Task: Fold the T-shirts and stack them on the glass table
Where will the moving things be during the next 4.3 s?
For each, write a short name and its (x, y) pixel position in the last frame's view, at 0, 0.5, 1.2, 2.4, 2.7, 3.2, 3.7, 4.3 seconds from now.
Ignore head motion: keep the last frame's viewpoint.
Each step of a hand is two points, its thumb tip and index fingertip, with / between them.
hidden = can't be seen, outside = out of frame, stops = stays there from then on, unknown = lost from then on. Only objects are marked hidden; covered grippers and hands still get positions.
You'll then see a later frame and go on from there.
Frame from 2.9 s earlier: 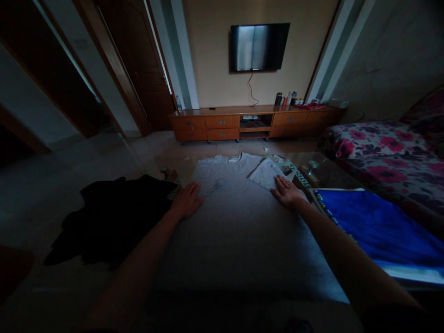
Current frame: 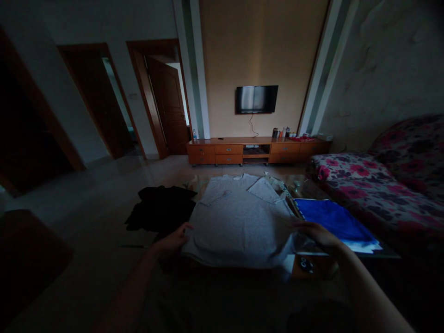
grey T-shirt: (241, 222) (242, 216) (245, 209) (246, 219) (241, 220) stops
left hand: (190, 240)/(193, 232) (192, 232)/(192, 225) (184, 216)/(187, 210) (190, 208)/(191, 204) (196, 205)/(195, 207) (196, 205)/(195, 203) (225, 211)/(227, 207) (224, 209)/(225, 207)
right hand: (299, 228)/(294, 226) (301, 223)/(297, 218) (319, 219)/(317, 218) (313, 211)/(312, 212) (298, 210)/(295, 210) (294, 208)/(298, 204) (268, 210)/(264, 205) (264, 206)/(265, 207)

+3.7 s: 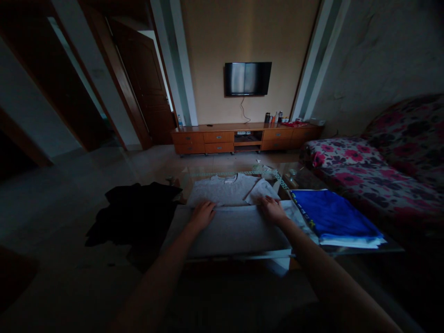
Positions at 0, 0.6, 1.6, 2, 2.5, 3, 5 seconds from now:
left hand: (214, 211)/(217, 206) (214, 209)/(214, 206) (192, 208)/(192, 207) (193, 204)/(191, 200) (212, 216)/(214, 207) (225, 228)/(228, 215) (194, 220)/(187, 207)
right hand: (263, 207)/(259, 201) (259, 203)/(260, 203) (277, 204)/(277, 201) (277, 199)/(281, 197) (250, 208)/(254, 199) (228, 226)/(229, 215) (276, 217)/(277, 207)

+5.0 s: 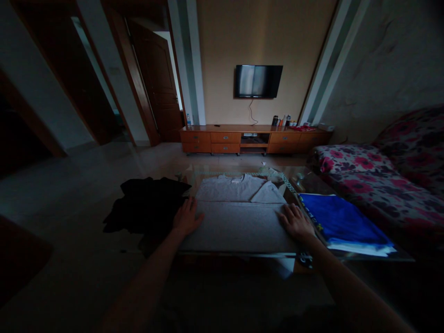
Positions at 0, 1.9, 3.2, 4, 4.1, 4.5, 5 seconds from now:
left hand: (202, 215)/(196, 202) (199, 213)/(195, 201) (197, 226)/(196, 211) stops
right hand: (283, 217)/(284, 208) (284, 213)/(290, 205) (289, 226)/(288, 213) (314, 243)/(319, 248) (314, 243)/(320, 248) (309, 232)/(316, 237) (311, 240)/(319, 243)

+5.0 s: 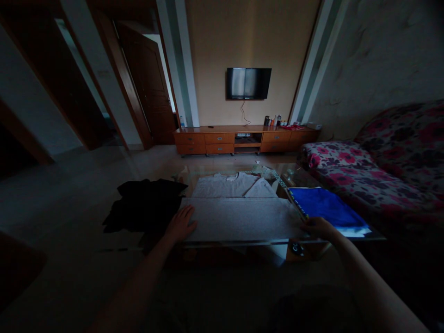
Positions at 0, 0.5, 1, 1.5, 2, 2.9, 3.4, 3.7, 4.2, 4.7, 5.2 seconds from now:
grey T-shirt: (237, 209) (236, 209) (236, 209) (234, 211) (234, 214) (236, 220) stops
left hand: (195, 222)/(195, 209) (196, 218)/(195, 207) (197, 204)/(194, 202) (201, 181)/(200, 178) (202, 180)/(204, 179) (184, 228)/(193, 227) (205, 236)/(218, 223) (205, 234)/(218, 226) (202, 222)/(202, 210) (213, 213)/(212, 206) (229, 208)/(228, 198)
right hand: (300, 227)/(307, 230) (284, 212)/(286, 205) (278, 202)/(281, 198) (263, 178)/(263, 176) (260, 179)/(260, 176) (291, 220)/(283, 214) (263, 235)/(253, 227) (263, 234)/(257, 229) (274, 218)/(272, 206) (257, 209)/(261, 202) (230, 206)/(233, 195)

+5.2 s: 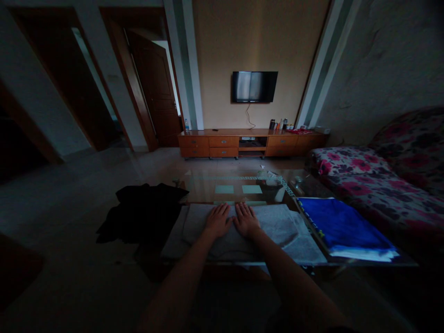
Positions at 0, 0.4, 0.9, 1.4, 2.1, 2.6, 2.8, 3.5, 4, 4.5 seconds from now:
left hand: (232, 218)/(231, 206) (227, 219)/(225, 206) (210, 216)/(206, 204) (206, 216)/(201, 204) (232, 220)/(227, 206) (207, 215)/(201, 204) (203, 216)/(198, 203) (197, 222)/(193, 208) (195, 216)/(195, 213) (208, 234)/(207, 219)
right hand: (234, 217)/(237, 204) (240, 218)/(246, 206) (264, 216)/(268, 206) (267, 214)/(276, 205) (235, 217)/(242, 206) (270, 215)/(279, 205) (269, 214)/(280, 204) (279, 217)/(286, 208) (277, 214)/(284, 205) (276, 216)/(281, 208)

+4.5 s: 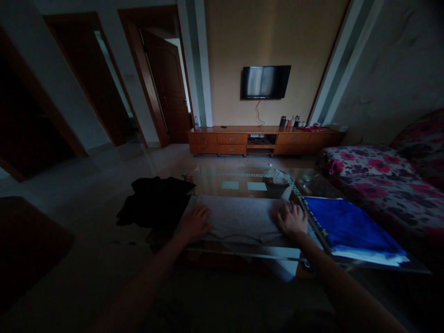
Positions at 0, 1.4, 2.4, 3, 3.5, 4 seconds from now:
left hand: (212, 225)/(211, 211) (207, 226)/(201, 211) (201, 221)/(199, 209) (209, 223)/(208, 211) (223, 233)/(225, 219) (221, 227)/(220, 213)
right hand: (278, 213)/(284, 206) (282, 227)/(290, 215) (280, 223)/(289, 214) (265, 225)/(267, 212) unknown

